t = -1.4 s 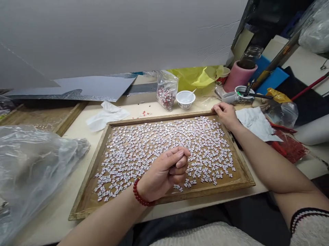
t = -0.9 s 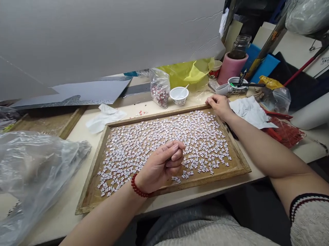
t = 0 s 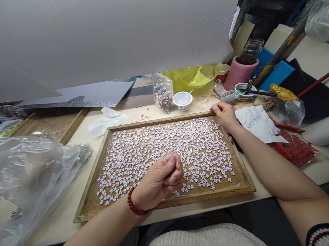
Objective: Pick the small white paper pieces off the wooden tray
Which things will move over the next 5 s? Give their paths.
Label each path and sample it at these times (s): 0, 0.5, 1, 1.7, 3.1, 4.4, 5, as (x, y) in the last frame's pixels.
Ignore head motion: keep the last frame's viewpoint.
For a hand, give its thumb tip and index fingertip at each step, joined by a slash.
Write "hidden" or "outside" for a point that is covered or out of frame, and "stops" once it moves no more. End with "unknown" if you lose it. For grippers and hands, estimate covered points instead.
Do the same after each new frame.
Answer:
bunch of small metal pins: hidden hidden hidden (186, 155) (178, 148) hidden (181, 151)
left hand: (177, 157)/(178, 169) (178, 155)/(180, 162) (168, 149)/(165, 167) (201, 148)/(196, 161) (189, 142)/(189, 148) (189, 144)/(193, 145) (193, 146)/(191, 155)
right hand: (213, 106)/(210, 110) (213, 106)/(211, 111) (212, 108)/(211, 112) (197, 149)/(192, 153) (194, 145)/(190, 147) (205, 119)/(205, 120) (205, 118)/(205, 120)

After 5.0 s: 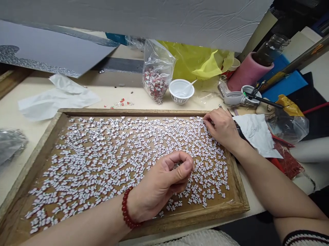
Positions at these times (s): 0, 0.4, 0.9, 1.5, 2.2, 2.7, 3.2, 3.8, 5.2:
bunch of small metal pins: (177, 165) (177, 163) (172, 160) hidden hidden hidden (173, 163) hidden hidden
left hand: (196, 161)/(191, 172) (193, 158)/(188, 172) (188, 155)/(181, 167) (185, 152)/(183, 174) (184, 151)/(182, 172) (188, 154)/(181, 170) (189, 155)/(184, 169) (189, 154)/(187, 170) (199, 173)/(186, 189)
right hand: (206, 120)/(205, 122) (207, 119)/(206, 121) (189, 164)/(189, 162) (217, 119)/(217, 121) (216, 120)/(215, 123) (214, 119)/(213, 121) (190, 161)/(190, 162) (197, 122)/(196, 124) (190, 178)/(189, 179)

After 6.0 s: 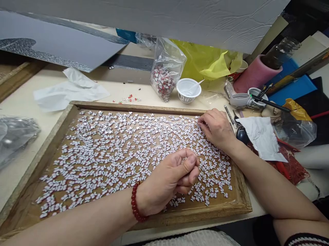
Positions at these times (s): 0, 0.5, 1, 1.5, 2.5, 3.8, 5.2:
bunch of small metal pins: (184, 161) (184, 165) (183, 166) hidden hidden hidden (182, 154)
left hand: (198, 156)/(197, 167) (204, 163)/(197, 171) (201, 161)/(188, 178) (196, 154)/(189, 175) (196, 154)/(186, 176) (196, 156)/(198, 160) (196, 152)/(193, 154)
right hand: (200, 122)/(200, 124) (200, 122)/(200, 124) (194, 162)/(190, 164) (194, 164)/(195, 165) (204, 120)/(203, 122) (213, 119)/(213, 122) (196, 158)/(198, 155)

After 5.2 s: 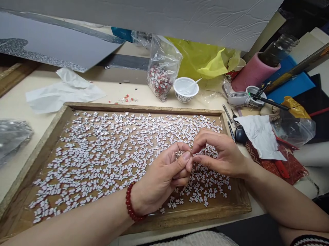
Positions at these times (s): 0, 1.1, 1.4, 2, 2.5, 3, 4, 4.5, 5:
bunch of small metal pins: (179, 155) (180, 174) (178, 168) (178, 164) (178, 161) (178, 163) (180, 163) (184, 175) (184, 172)
left hand: (193, 152)/(190, 155) (192, 153)/(191, 171) (187, 149)/(190, 169) (196, 155)/(197, 169) (194, 153)/(187, 169) (198, 156)/(193, 169) (205, 167)/(189, 166) (213, 185)/(197, 179) (210, 182)/(197, 176)
right hand: (193, 159)/(195, 156) (211, 119)/(211, 122) (210, 120)/(210, 123) (209, 121)/(209, 123) (206, 125)/(206, 127) (204, 128)/(204, 130) (197, 165)/(193, 167) (198, 182)/(193, 187) (197, 180)/(197, 182)

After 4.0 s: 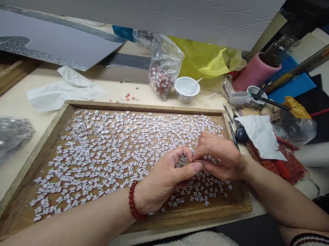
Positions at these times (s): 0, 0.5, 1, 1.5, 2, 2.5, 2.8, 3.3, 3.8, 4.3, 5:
bunch of small metal pins: (181, 162) (185, 174) (186, 170) (184, 167) (182, 163) (180, 160) (180, 160) (182, 160) (183, 161) (184, 161) (181, 156)
left hand: (206, 165)/(190, 165) (214, 184)/(198, 178) (212, 180)/(198, 175) (189, 148)/(194, 150) (194, 150)/(199, 160) (197, 154)/(191, 167) (198, 155)/(188, 166) (193, 152)/(198, 160) (196, 152)/(194, 171) (201, 159)/(202, 163) (196, 153)/(191, 157)
right hand: (198, 164)/(194, 165) (200, 180)/(194, 186) (198, 178)/(198, 181) (208, 132)/(207, 133) (205, 137)/(203, 139) (204, 140)/(203, 140) (196, 167)/(197, 162) (217, 119)/(217, 120) (214, 119)/(213, 122) (213, 120)/(213, 122) (196, 159)/(196, 158)

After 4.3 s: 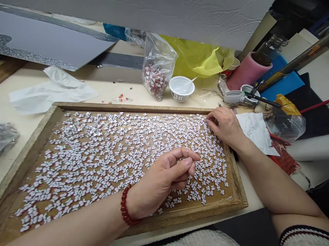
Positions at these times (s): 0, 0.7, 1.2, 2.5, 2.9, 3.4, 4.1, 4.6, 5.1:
bunch of small metal pins: (180, 161) (176, 156) (176, 169) (178, 164) (176, 167) (175, 165) (179, 160) (178, 162) hidden
left hand: (197, 158)/(198, 162) (191, 153)/(187, 157) (187, 150)/(189, 156) (200, 162)/(189, 171) (199, 166)/(185, 178) (198, 161)/(184, 174) (194, 156)/(195, 161) (197, 157)/(193, 166) (193, 153)/(185, 171)
right hand: (209, 119)/(209, 121) (191, 158)/(192, 158) (195, 154)/(196, 155) (210, 121)/(211, 122) (193, 165)/(191, 163) (193, 166)/(191, 166) (201, 122)/(200, 125) (197, 122)/(197, 125) (196, 123)/(197, 124)

